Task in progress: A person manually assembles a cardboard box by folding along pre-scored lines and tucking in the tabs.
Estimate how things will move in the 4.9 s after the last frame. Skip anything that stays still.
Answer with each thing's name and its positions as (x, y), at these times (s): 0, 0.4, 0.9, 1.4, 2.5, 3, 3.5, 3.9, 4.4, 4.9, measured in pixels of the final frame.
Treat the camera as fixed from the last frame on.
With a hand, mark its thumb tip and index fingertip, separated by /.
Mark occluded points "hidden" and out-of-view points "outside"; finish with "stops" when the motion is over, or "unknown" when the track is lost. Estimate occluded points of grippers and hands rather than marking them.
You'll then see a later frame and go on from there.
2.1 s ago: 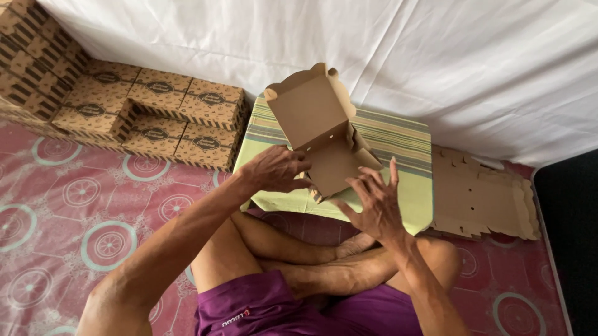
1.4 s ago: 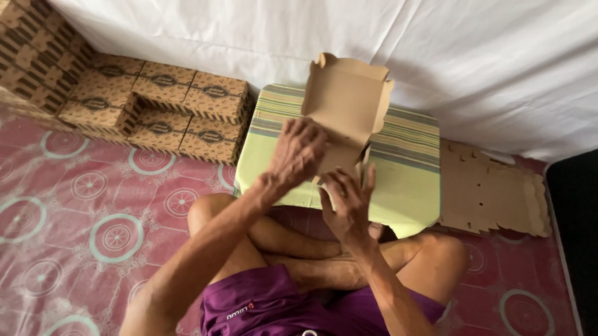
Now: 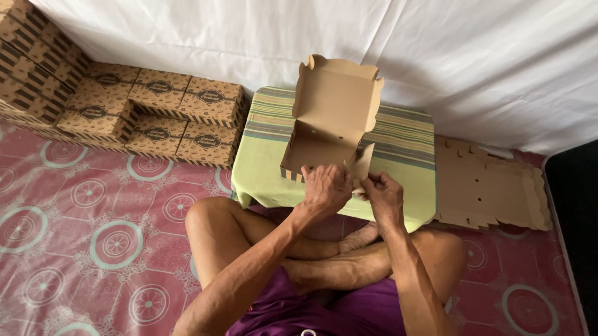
right hand: (362, 180)/(362, 178) (360, 182)/(362, 178) (355, 182)/(360, 179) (354, 181)/(360, 178) (352, 183)/(359, 179) (354, 184)/(360, 180) (352, 182)/(358, 180) (352, 182)/(359, 182) (360, 179)/(361, 186) (346, 176)/(350, 189)

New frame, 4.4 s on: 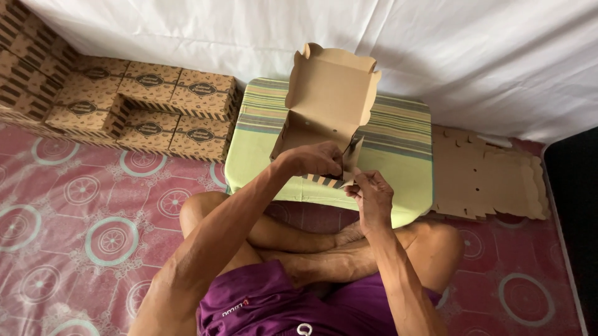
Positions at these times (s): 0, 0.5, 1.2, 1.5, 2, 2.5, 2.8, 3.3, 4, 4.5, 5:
left hand: (338, 173)/(332, 176) (336, 174)/(330, 178) (299, 133)/(300, 135) (280, 131)/(266, 141) (286, 147)/(274, 158) (269, 140)/(267, 164) (286, 155)/(272, 166) (284, 157)/(270, 167) (286, 157)/(272, 167) (259, 142)/(259, 160) (334, 125)/(325, 132)
right hand: (355, 170)/(356, 177) (341, 168)/(345, 180) (346, 170)/(354, 179) (347, 165)/(360, 174) (345, 164)/(363, 173) (340, 165)/(358, 174) (343, 168)/(358, 173) (346, 170)/(359, 173) (340, 162)/(362, 170) (338, 171)/(359, 179) (346, 142)/(355, 150)

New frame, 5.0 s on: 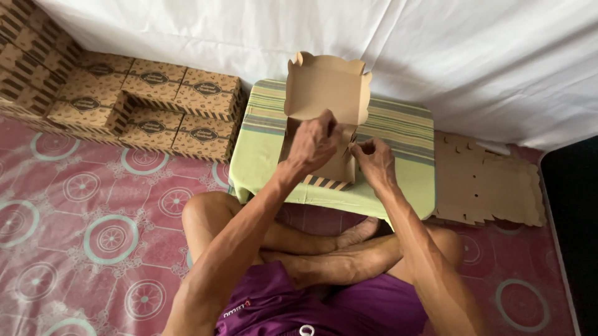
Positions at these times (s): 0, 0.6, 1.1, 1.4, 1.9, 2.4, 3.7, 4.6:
left hand: (342, 125)/(332, 132) (349, 134)/(344, 138) (349, 137)/(347, 140) (350, 138)/(349, 141) (351, 141)/(348, 146) stops
right hand: (352, 143)/(360, 151) (362, 143)/(363, 146) (364, 143)/(363, 146) (365, 144)/(363, 147) (358, 140)/(359, 146) stops

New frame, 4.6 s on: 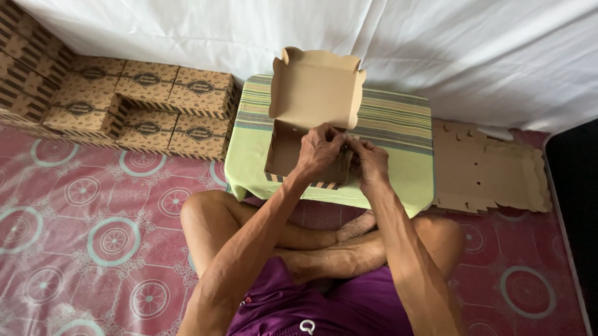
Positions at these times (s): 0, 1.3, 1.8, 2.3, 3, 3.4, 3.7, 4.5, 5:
open brown cardboard box with hinged lid: (313, 122) (314, 122) (324, 123) (327, 118) (328, 121) (329, 120) (329, 121) (336, 120) (334, 122)
left hand: (342, 138)/(340, 143) (338, 138)/(331, 148) (266, 123)/(270, 133) (268, 136)/(264, 143) stops
right hand: (349, 140)/(352, 147) (341, 140)/(351, 155) (357, 141)/(360, 150) (356, 135)/(362, 135) (358, 134)/(362, 136) (357, 135)/(361, 138) (358, 139)/(363, 143) (362, 142)/(368, 145) (347, 159)/(367, 164)

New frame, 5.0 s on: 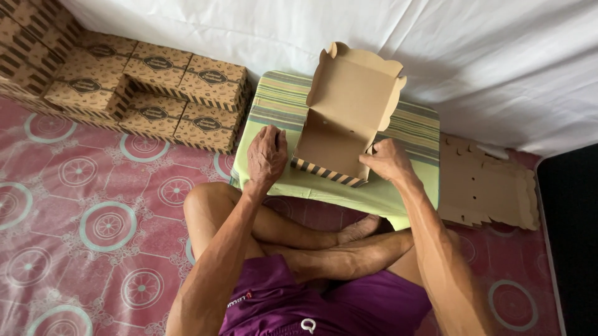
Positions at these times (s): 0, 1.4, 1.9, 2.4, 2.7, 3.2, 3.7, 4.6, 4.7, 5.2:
left hand: (283, 131)/(279, 139) (314, 122)/(299, 129) (303, 124)/(294, 129) (315, 124)/(299, 122) (302, 124)/(295, 122) (301, 126)/(294, 124) (304, 123)/(297, 123) (301, 156)/(291, 166) (302, 157)/(294, 165) (310, 151)/(292, 161)
right hand: (356, 158)/(373, 165) (371, 132)/(376, 142) (371, 131)/(375, 141) (369, 135)/(372, 138) (373, 135)/(372, 138) (371, 135)/(373, 144) (371, 133)/(375, 142) (358, 167)/(377, 180) (359, 168)/(376, 180) (360, 159)/(378, 173)

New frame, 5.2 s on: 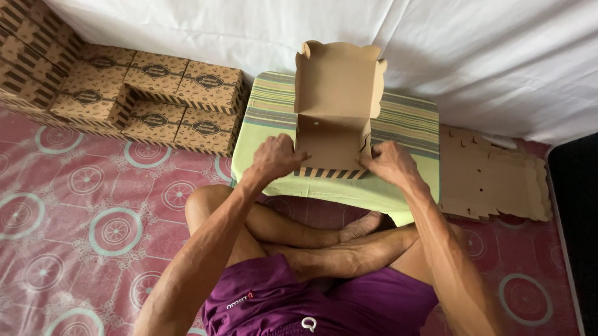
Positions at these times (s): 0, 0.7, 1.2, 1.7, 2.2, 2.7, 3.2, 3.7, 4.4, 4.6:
left hand: (306, 153)/(289, 164) (301, 134)/(295, 140) (302, 134)/(296, 142) (301, 134)/(296, 143) (301, 134)/(297, 142) (301, 133)/(294, 135) (303, 127)/(301, 134) (306, 128)/(297, 136) (306, 108)/(298, 102) (303, 120)/(293, 101)
right hand: (357, 159)/(375, 173) (360, 132)/(372, 142) (363, 132)/(372, 142) (361, 132)/(373, 142) (363, 135)/(372, 145) (364, 136)/(371, 146) (367, 133)/(372, 143) (369, 135)/(372, 144) (371, 123)/(376, 115) (371, 119)/(377, 108)

